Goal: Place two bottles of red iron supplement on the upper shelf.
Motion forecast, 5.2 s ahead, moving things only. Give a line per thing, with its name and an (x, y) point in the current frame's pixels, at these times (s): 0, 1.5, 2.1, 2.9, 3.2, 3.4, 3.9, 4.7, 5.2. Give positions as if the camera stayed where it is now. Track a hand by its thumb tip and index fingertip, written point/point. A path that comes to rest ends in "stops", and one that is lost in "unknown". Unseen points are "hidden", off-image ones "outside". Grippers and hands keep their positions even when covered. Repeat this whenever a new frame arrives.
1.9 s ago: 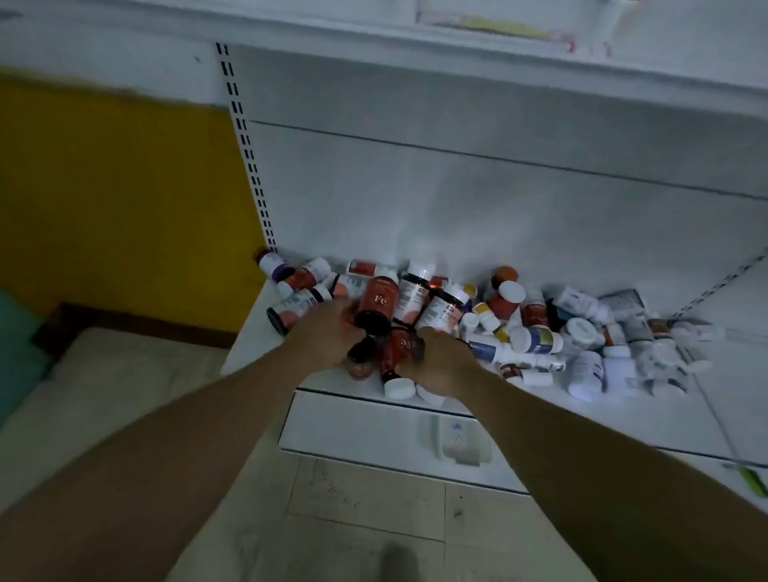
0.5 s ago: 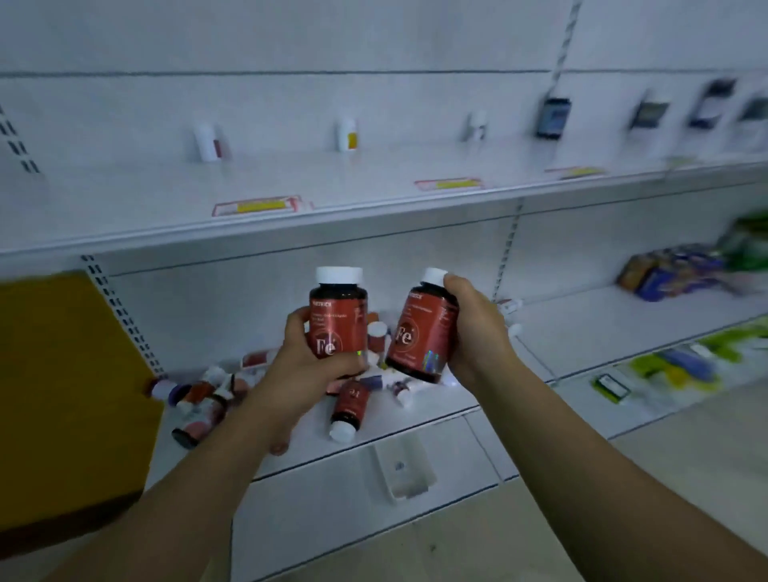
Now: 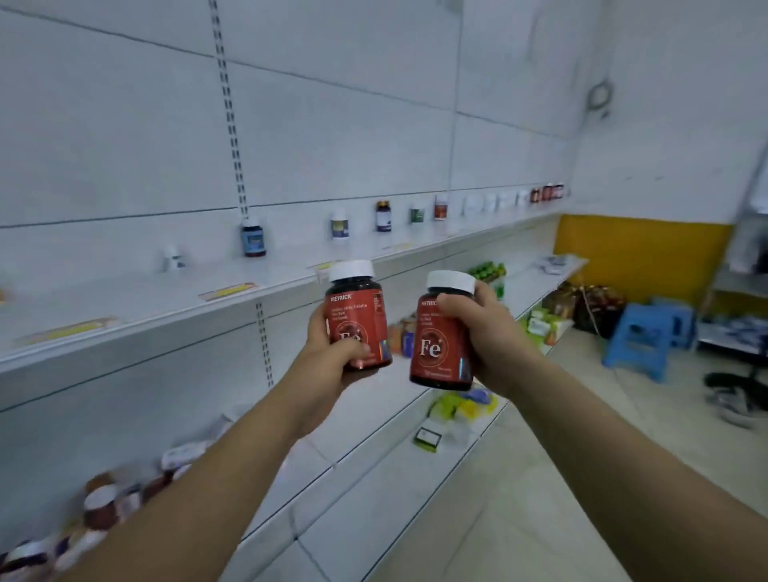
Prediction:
red Fe supplement bottle with white cap: (356, 317) (608, 220) (591, 213) (599, 198) (589, 193) (584, 188) (572, 192) (559, 192) (557, 192)
red Fe supplement bottle with white cap: (444, 332) (646, 219) (616, 215) (620, 194) (604, 191) (598, 187) (580, 188) (562, 189) (557, 190)
left hand: (365, 354)/(346, 300) (611, 230)/(600, 211) (594, 217)/(586, 207) (601, 203)/(595, 195) (592, 196)/(584, 190) (587, 192)/(578, 185) (571, 197)/(562, 191) (558, 198)/(549, 192) (556, 198)/(547, 191)
right hand: (429, 305)/(440, 290) (639, 211)/(646, 205) (613, 206)/(615, 205) (617, 189)/(617, 189) (600, 186)/(601, 186) (593, 184)/(592, 183) (572, 186)/(570, 184) (554, 193)/(552, 188) (550, 192)/(545, 187)

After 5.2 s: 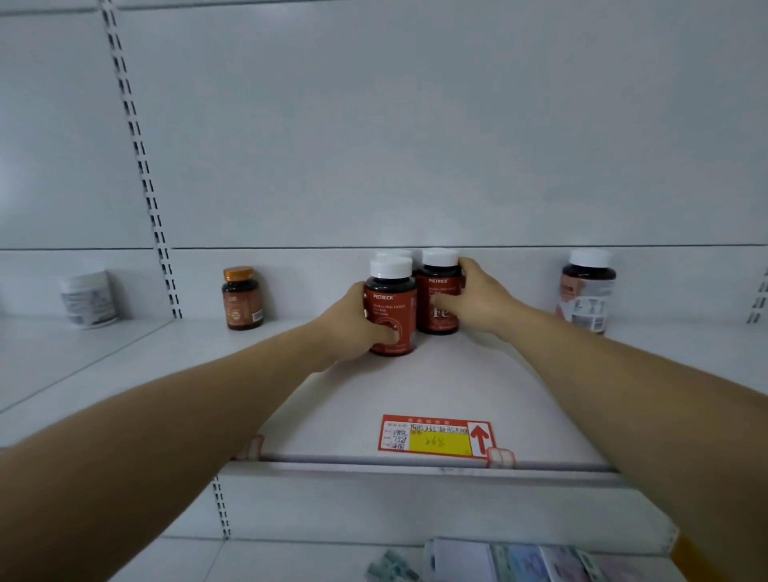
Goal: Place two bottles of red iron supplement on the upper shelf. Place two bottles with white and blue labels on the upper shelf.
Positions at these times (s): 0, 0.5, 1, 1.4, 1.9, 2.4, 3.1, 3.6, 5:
left hand: (396, 335)/(381, 288) (321, 300)/(304, 259) outside outside outside outside outside outside outside
right hand: (428, 296)/(446, 263) (384, 226)/(409, 200) outside outside outside outside outside outside outside

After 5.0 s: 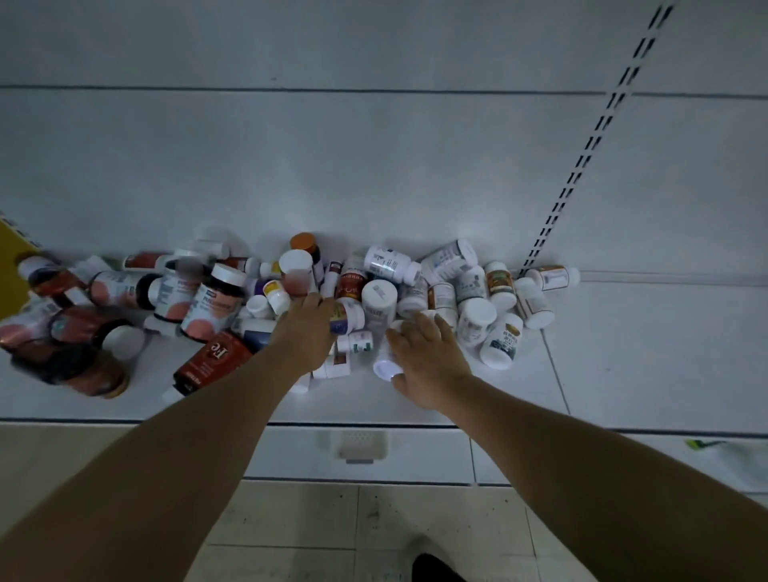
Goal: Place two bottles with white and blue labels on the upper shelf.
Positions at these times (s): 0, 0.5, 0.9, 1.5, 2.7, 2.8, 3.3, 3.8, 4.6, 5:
white bottle with blue and gold label: (336, 317) (320, 296) (171, 267) hidden hidden hidden hidden hidden outside outside
white bottle with blue-striped label: (394, 355) (396, 307) (316, 281) hidden hidden hidden hidden hidden hidden hidden
left hand: (335, 325)/(330, 291) (331, 309)/(308, 285) (175, 328)/(186, 180) unknown
right hand: (391, 370)/(388, 320) (371, 326)/(383, 302) (322, 330)/(348, 186) unknown

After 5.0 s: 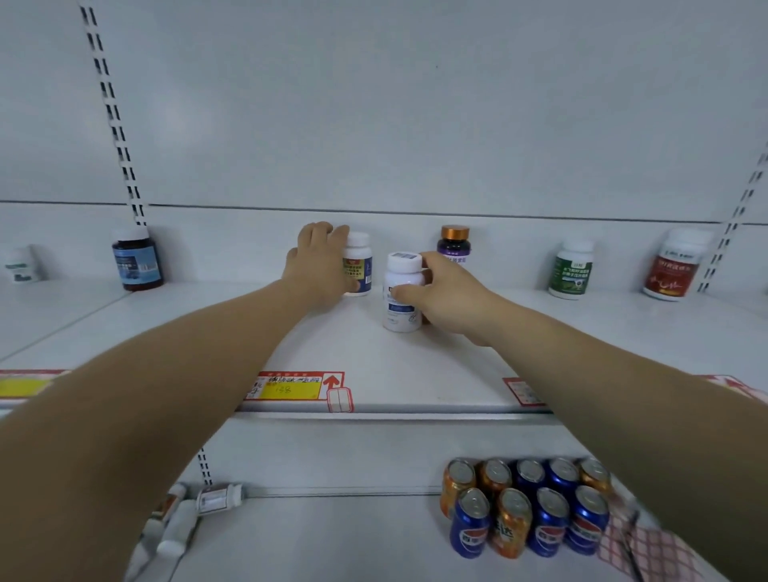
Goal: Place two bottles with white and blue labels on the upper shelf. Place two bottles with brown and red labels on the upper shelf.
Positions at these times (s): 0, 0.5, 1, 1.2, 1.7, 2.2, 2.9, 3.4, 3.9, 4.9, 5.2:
white bottle with blue-striped label: (403, 292) (520, 290) outside outside outside outside outside stops
left hand: (357, 277)/(341, 222) (505, 321)/(481, 261) outside outside outside outside outside outside outside outside outside
right hand: (390, 285)/(399, 262) (516, 271)/(525, 254) outside outside outside outside outside outside/(453, 550) outside outside outside

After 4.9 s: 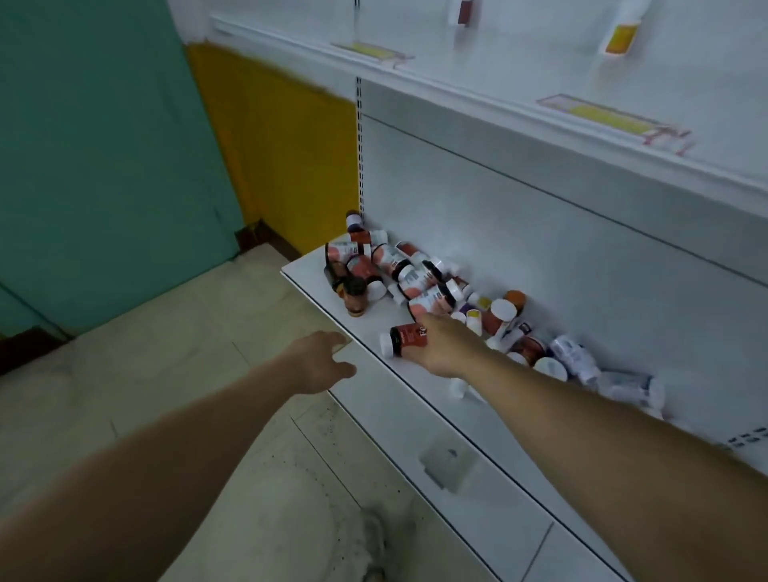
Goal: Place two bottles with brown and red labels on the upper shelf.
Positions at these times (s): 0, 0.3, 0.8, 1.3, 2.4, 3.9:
red Fe supplement bottle with white cap: (408, 340) (397, 340) (404, 313) (513, 333) hidden hidden
brown bottle with gold cap: (354, 296) (354, 294) (360, 279) (391, 240) hidden hidden
left hand: (356, 363)/(343, 332) (351, 301)/(349, 278) (360, 279)/(349, 264) (350, 268)/(387, 213) unknown
right hand: (395, 347)/(418, 329) (388, 339)/(392, 310) (379, 295)/(398, 275) (544, 267)/(497, 263) unknown

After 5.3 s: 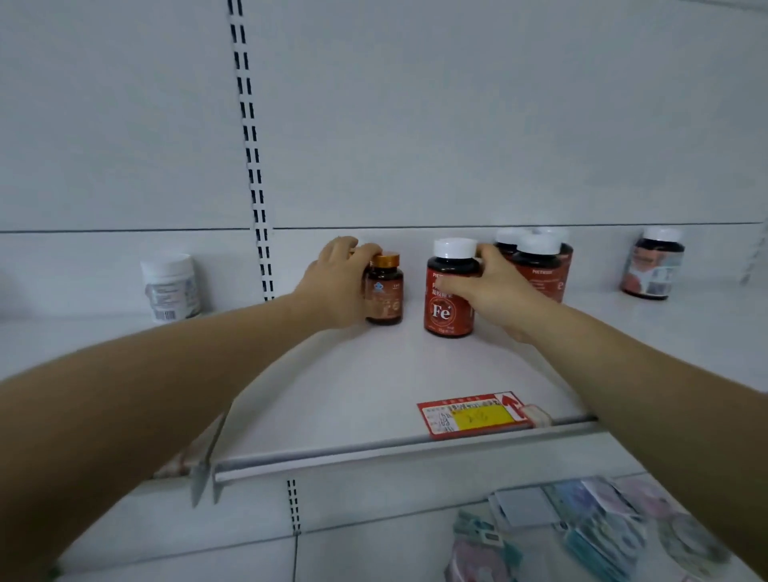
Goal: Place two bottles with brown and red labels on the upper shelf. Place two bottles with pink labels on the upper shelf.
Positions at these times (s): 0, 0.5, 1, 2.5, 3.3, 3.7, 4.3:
red Fe supplement bottle with white cap: (451, 289) (453, 287) (584, 304) hidden hidden hidden hidden
brown bottle with gold cap: (383, 289) (393, 280) (393, 268) (393, 268) hidden hidden hidden
left hand: (380, 305)/(378, 246) (394, 283)/(383, 229) (559, 348)/(506, 323) (19, 438)/(2, 344) unknown
right hand: (432, 281)/(453, 250) (437, 279)/(452, 250) (571, 295)/(580, 262) (28, 279)/(99, 213) unknown

